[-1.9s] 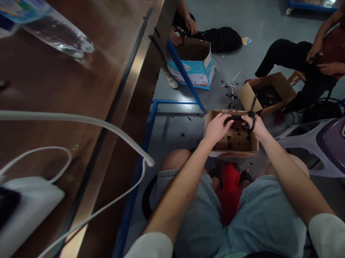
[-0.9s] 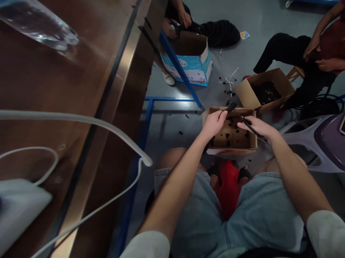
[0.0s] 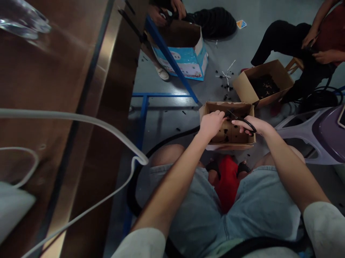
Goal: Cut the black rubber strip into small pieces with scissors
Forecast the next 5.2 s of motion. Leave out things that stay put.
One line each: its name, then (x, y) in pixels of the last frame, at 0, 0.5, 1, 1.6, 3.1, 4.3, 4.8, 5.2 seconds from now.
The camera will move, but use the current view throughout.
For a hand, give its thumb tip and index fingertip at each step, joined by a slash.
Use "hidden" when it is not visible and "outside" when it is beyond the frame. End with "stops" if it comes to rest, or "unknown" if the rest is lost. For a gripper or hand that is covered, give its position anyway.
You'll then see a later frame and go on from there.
left hand: (225, 118)/(223, 119) (222, 108)/(223, 120) (222, 115)/(223, 114) (221, 113)/(221, 113) (223, 114)/(222, 119) (219, 118)/(220, 118) (221, 120)/(221, 119) (222, 121)/(222, 118)

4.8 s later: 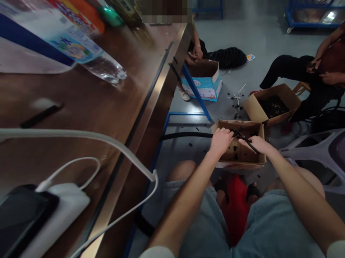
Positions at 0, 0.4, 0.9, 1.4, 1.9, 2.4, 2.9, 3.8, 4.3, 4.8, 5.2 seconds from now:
black scissors: (246, 140) (246, 140) (246, 138) (249, 133) (254, 127) (253, 128) (247, 138) stops
long black rubber strip: (233, 135) (235, 135) (236, 136) (239, 137) (240, 135) (237, 130) (232, 125) (233, 130) stops
left hand: (232, 138)/(232, 137) (233, 139)/(233, 137) (236, 141)/(236, 137) (240, 140)/(240, 135) (239, 139)/(239, 134) (235, 132)/(235, 128) (230, 130)/(231, 127) (229, 132)/(234, 131) (228, 132)/(232, 130) (229, 130)/(231, 126) (230, 132)/(232, 132)
right hand: (237, 142)/(249, 149) (237, 141)/(249, 149) (238, 141)/(249, 149) (240, 132)/(245, 140) (244, 126)/(246, 133) (243, 126)/(245, 134) (238, 135)/(244, 144) (236, 138)/(244, 145) (240, 142)/(246, 145) (240, 140)/(246, 145) (238, 138)/(246, 146)

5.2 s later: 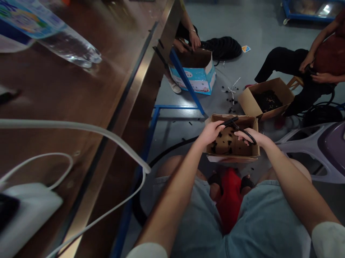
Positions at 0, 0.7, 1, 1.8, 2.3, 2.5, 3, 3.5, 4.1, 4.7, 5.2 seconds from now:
black scissors: (240, 130) (239, 130) (242, 124) (246, 122) (239, 128) (240, 129) (241, 131) (236, 129) (237, 127) stops
left hand: (224, 126)/(226, 126) (225, 128)/(226, 124) (232, 131)/(233, 127) (228, 124)/(227, 128) (222, 120)/(221, 121) (224, 123)/(223, 123) (226, 127)/(226, 126) (221, 125)/(224, 122) (224, 122)/(224, 120) stops
right hand: (232, 133)/(240, 140) (233, 134)/(241, 140) (234, 121)/(237, 132) (235, 123)/(240, 129) (231, 133)/(237, 137) (230, 134)/(238, 138) (231, 135)/(240, 139) (227, 126)/(231, 138) (233, 132)/(236, 135) stops

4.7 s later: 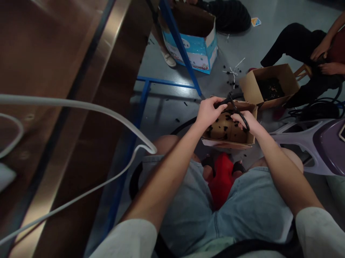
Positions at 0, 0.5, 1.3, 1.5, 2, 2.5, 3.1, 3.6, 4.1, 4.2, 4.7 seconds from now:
black scissors: (237, 111) (237, 112) (239, 114) (238, 114) (237, 114) (236, 114) (236, 115) (244, 106) (247, 101) (248, 102) (250, 109)
long black rubber strip: (224, 102) (224, 102) (225, 104) (224, 104) (226, 106) (225, 104) (225, 104) (229, 107) (230, 111) (230, 111) (232, 113)
left hand: (225, 105)/(225, 103) (224, 106)/(224, 103) (223, 107)/(224, 105) (224, 107)/(225, 105) (224, 107)/(225, 109) (224, 108)/(224, 109) (223, 107)/(223, 108) (223, 108)/(223, 114) (231, 114)/(231, 115) (234, 114)/(235, 114) (239, 117)/(238, 118)
right hand: (229, 116)/(234, 121) (230, 117)/(235, 122) (230, 112)/(233, 122) (228, 112)/(233, 123) (228, 117)/(235, 124) (233, 120)/(239, 125) (232, 119)/(239, 125) (236, 101)/(235, 113) (235, 101)/(236, 107) (237, 99)/(235, 106) (236, 97)/(232, 108)

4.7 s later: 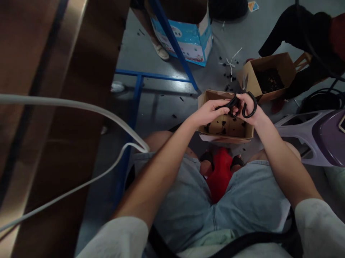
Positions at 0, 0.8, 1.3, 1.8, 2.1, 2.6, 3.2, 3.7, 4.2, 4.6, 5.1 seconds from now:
black scissors: (246, 100) (242, 106) (239, 111) (236, 109) (236, 111) (236, 109) stops
long black rubber strip: (227, 105) (220, 96) (223, 104) (223, 104) (222, 104) (221, 101) (223, 102) (221, 102) (221, 100) stops
left hand: (235, 109)/(234, 111) (220, 103)/(218, 104) (223, 109)/(221, 111) (220, 109)/(222, 106) (220, 108)/(221, 104) (220, 106)/(220, 103) (220, 107)/(221, 104) (219, 107)/(221, 103) (218, 105)/(219, 101) (217, 104)/(218, 101) (217, 104)/(217, 99)
right hand: (232, 88)/(227, 101) (231, 108)/(239, 116) (227, 111)/(235, 120) (226, 109)/(232, 119) (233, 116)/(237, 121) (232, 114)/(236, 119) (228, 111)/(233, 119) (227, 110)/(235, 118) (230, 114)/(236, 117) (231, 113)/(237, 117) (227, 111)/(236, 117)

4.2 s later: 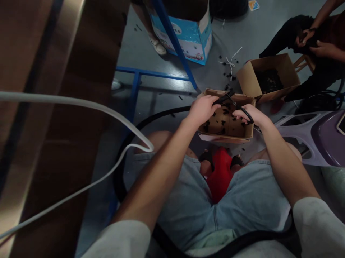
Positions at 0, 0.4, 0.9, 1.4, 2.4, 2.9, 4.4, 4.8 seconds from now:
left hand: (219, 105)/(220, 101) (219, 104)/(219, 101) (218, 104)/(218, 99) (217, 105)/(220, 100) (217, 103)/(218, 99) (216, 101)/(218, 98) (219, 99)/(221, 96) (217, 98)/(219, 95)
right hand: (231, 114)/(237, 117) (232, 114)/(238, 117) (229, 111)/(237, 118) (232, 102)/(236, 117) (229, 110)/(237, 119) (230, 105)/(236, 117) (227, 106)/(232, 115) (225, 108)/(233, 117)

